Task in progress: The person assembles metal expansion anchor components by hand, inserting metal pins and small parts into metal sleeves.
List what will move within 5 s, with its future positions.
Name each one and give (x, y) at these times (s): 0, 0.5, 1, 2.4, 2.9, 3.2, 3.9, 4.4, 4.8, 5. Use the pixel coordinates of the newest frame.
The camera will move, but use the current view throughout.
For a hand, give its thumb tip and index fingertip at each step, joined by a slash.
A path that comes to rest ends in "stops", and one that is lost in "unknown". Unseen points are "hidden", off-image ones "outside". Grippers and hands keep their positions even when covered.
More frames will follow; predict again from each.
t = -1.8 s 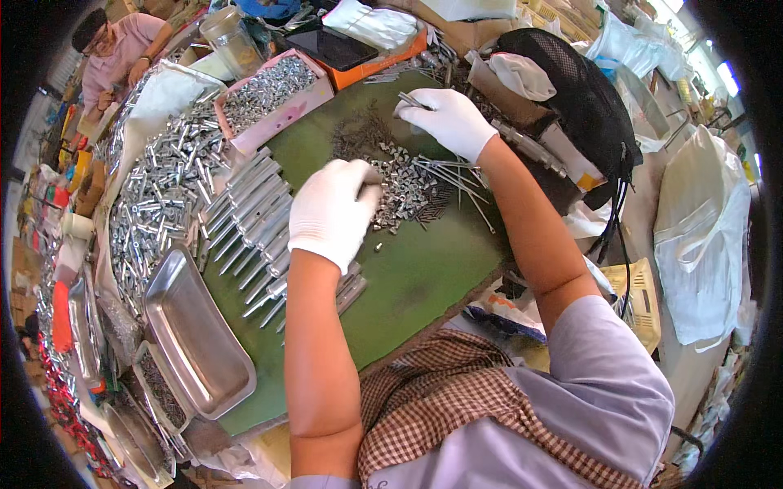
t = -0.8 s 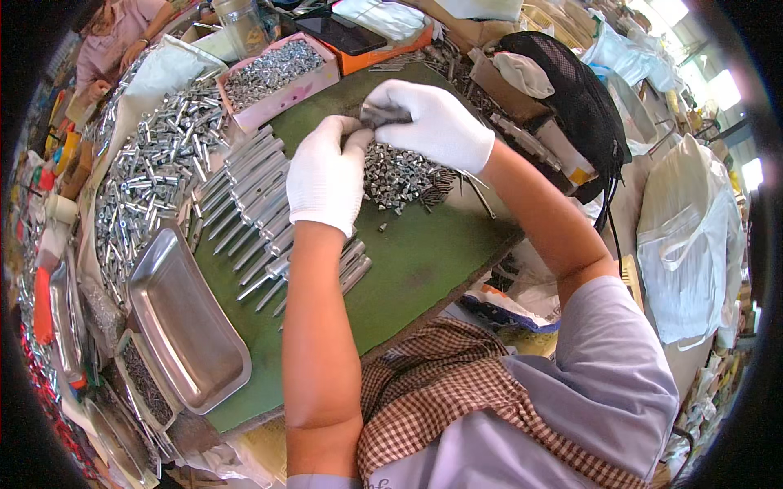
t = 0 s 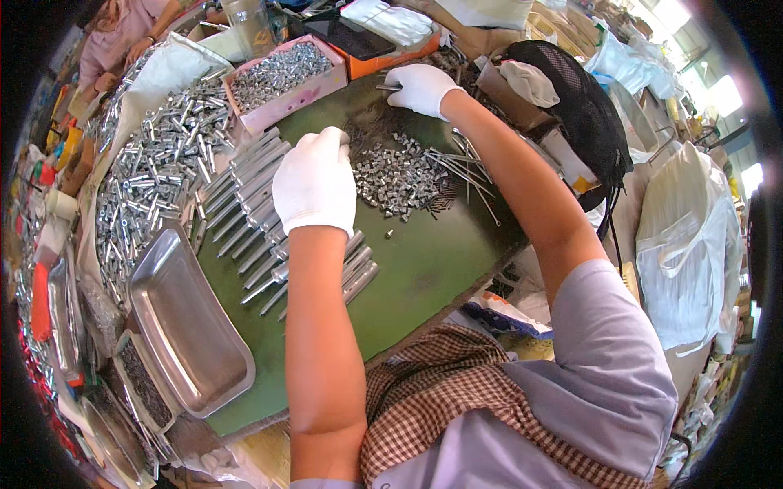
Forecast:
short slim metal tube tool: (389, 87) (393, 99) (423, 150) (308, 85) (207, 153) (217, 145) (240, 130) (306, 106) (440, 85) (412, 95)
left hand: (343, 149)/(337, 144) (374, 132)/(367, 124) (401, 171)/(389, 164) (351, 130)/(344, 109) (233, 134)/(248, 135) (239, 127)/(257, 128) (264, 116)/(276, 121) (327, 111)/(338, 125) (432, 180)/(410, 138) (438, 205)/(417, 155)
right hand: (391, 99)/(391, 92) (391, 126)/(377, 108) (423, 159)/(414, 145) (293, 108)/(289, 102) (264, 75)/(278, 59) (272, 80)/(283, 70) (367, 171)/(383, 155) (394, 150)/(389, 137) (432, 95)/(416, 107) (415, 83)/(409, 95)

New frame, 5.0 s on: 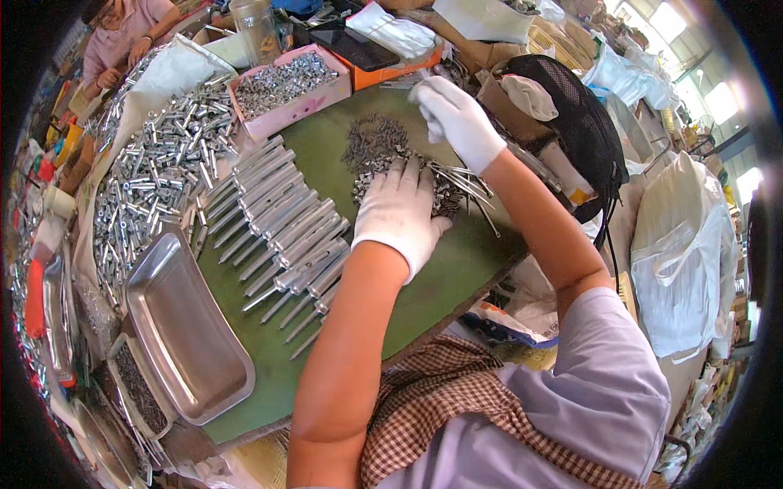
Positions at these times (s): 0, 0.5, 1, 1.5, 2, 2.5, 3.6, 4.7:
short slim metal tube tool: (416, 108) (350, 133) (385, 129) (406, 134) (401, 149) (398, 152) (413, 150) (411, 176)
left hand: (439, 217)/(419, 167) (360, 162)/(345, 176) (359, 160)/(352, 155) (385, 169)/(382, 155) (390, 173)/(382, 173) (392, 172)/(381, 171) (398, 188)/(388, 183) (380, 209)/(374, 203)
right hand: (419, 96)/(412, 107) (360, 146)/(348, 133) (382, 149)/(378, 133) (404, 161)/(390, 143) (408, 171)/(389, 145) (409, 169)/(388, 146) (426, 165)/(410, 146) (425, 200)/(412, 183)

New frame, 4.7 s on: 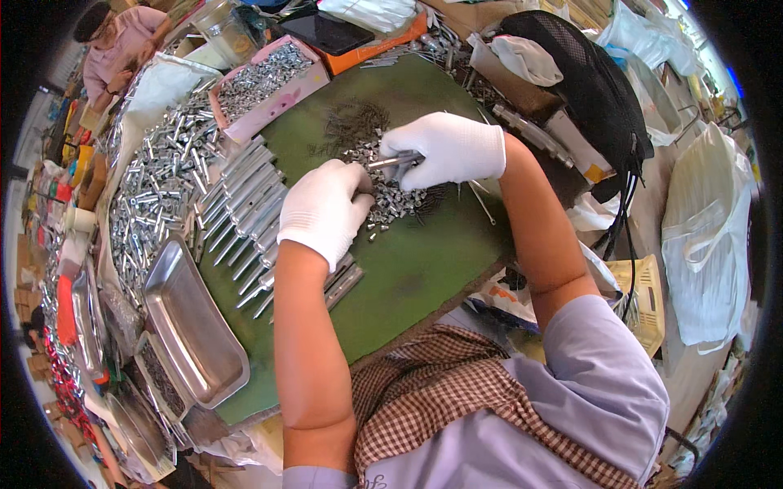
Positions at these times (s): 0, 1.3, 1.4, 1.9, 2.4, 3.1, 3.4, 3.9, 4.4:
short slim metal tube tool: (394, 161) (310, 134) (312, 135) (355, 103) (393, 130) (382, 154) (351, 144) (376, 129) (424, 193)
left hand: (364, 198)/(360, 192) (259, 137)/(264, 125) (264, 137)/(269, 126) (335, 137)/(328, 132) (349, 151)/(343, 146) (265, 130)/(271, 128) (266, 131)/(273, 126) (300, 130)/(303, 123) (302, 130)/(306, 129)
right hand: (409, 186)/(397, 168) (320, 136)/(317, 133) (327, 136)/(323, 131) (347, 129)/(337, 115) (384, 151)/(386, 132) (382, 163)/(386, 156) (359, 152)/(357, 140) (375, 147)/(373, 131) (420, 206)/(420, 191)

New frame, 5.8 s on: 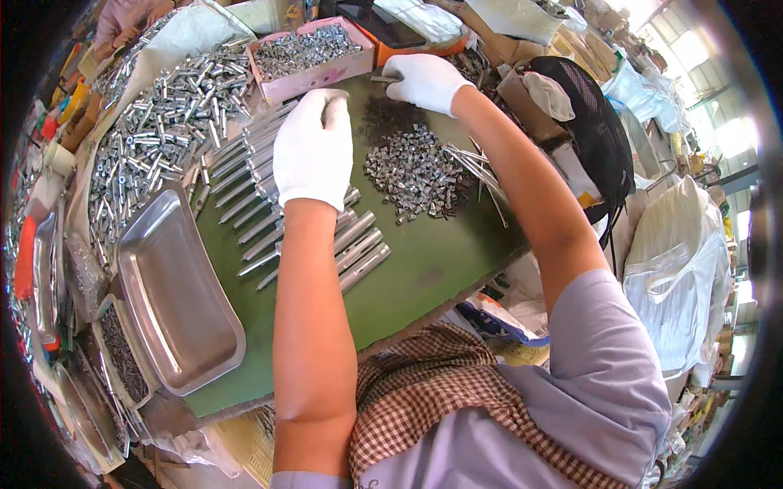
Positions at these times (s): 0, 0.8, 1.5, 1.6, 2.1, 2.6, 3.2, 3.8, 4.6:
short slim metal tube tool: (385, 79) (457, 167) (397, 71) (390, 71) (380, 75) (417, 81) (462, 173) (468, 196) (411, 81)
left hand: (338, 99)/(339, 97) (417, 184)/(412, 176) (287, 91)/(294, 82) (289, 91)/(294, 80) (295, 90)/(300, 83) (408, 122)/(385, 107) (418, 143)/(411, 136) (404, 126)/(397, 113) (315, 82)/(319, 77)
right hand: (390, 95)/(388, 81) (448, 167)/(450, 153) (397, 81)/(396, 80) (393, 81)/(391, 79) (386, 89)/(398, 81) (403, 99)/(400, 96) (447, 173)/(454, 168) (449, 196)/(452, 188) (404, 90)/(414, 89)

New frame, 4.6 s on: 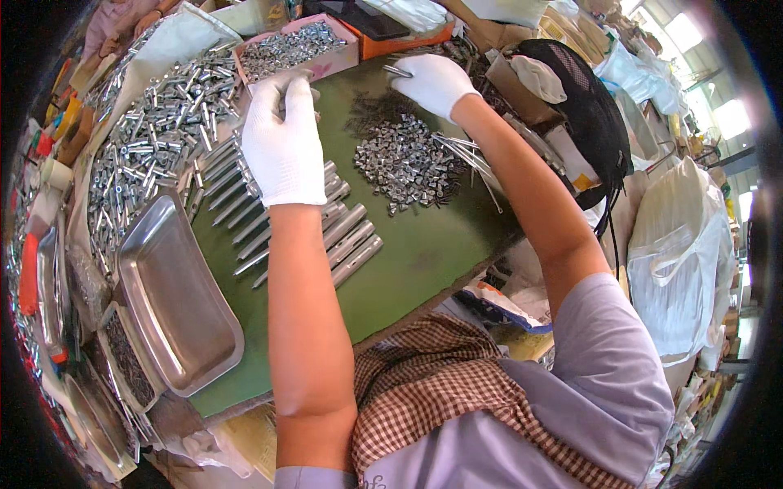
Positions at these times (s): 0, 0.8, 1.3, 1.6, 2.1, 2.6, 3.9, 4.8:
short slim metal tube tool: (398, 72) (373, 79) (398, 69) (405, 95) (422, 100) (474, 223) (424, 142) (461, 221)
left hand: (298, 80)/(302, 75) (310, 85)/(316, 85) (371, 98)/(366, 91) (369, 99)/(365, 103) (390, 113)/(385, 108) (388, 195)/(382, 188) (409, 264)/(407, 259) (439, 329)/(444, 321)
right hand: (391, 82)/(401, 80) (376, 97)/(383, 86) (383, 95)/(379, 89) (387, 106)/(387, 85) (402, 122)/(405, 94) (460, 227)/(464, 211) (418, 151)/(419, 146) (452, 231)/(459, 219)

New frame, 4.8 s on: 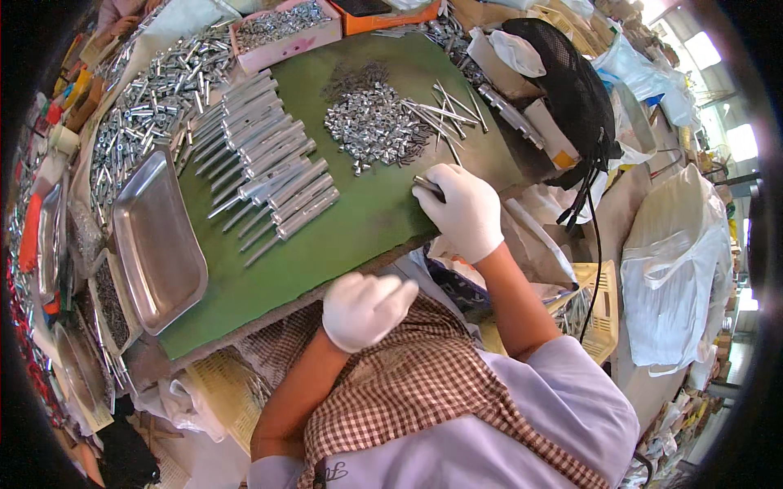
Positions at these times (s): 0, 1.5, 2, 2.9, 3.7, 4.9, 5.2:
short slim metal tube tool: (428, 186) (450, 167) (393, 217) (430, 179) (381, 221) (379, 222) (373, 222)
long shiny metal sleeve with rod: (257, 189) (260, 165) (338, 243) (355, 241) (357, 230) (362, 234) (361, 237)
left hand: (399, 292)/(403, 283) (259, 189)/(246, 170) (335, 266)/(328, 239) (343, 257)/(350, 238) (349, 250)/(351, 232) stops
right hand: (418, 195)/(427, 183) (438, 167)/(442, 160) (384, 223)/(360, 228) (417, 186)/(423, 186) (373, 227)/(379, 212) (378, 227)/(377, 216) (377, 229)/(384, 219)

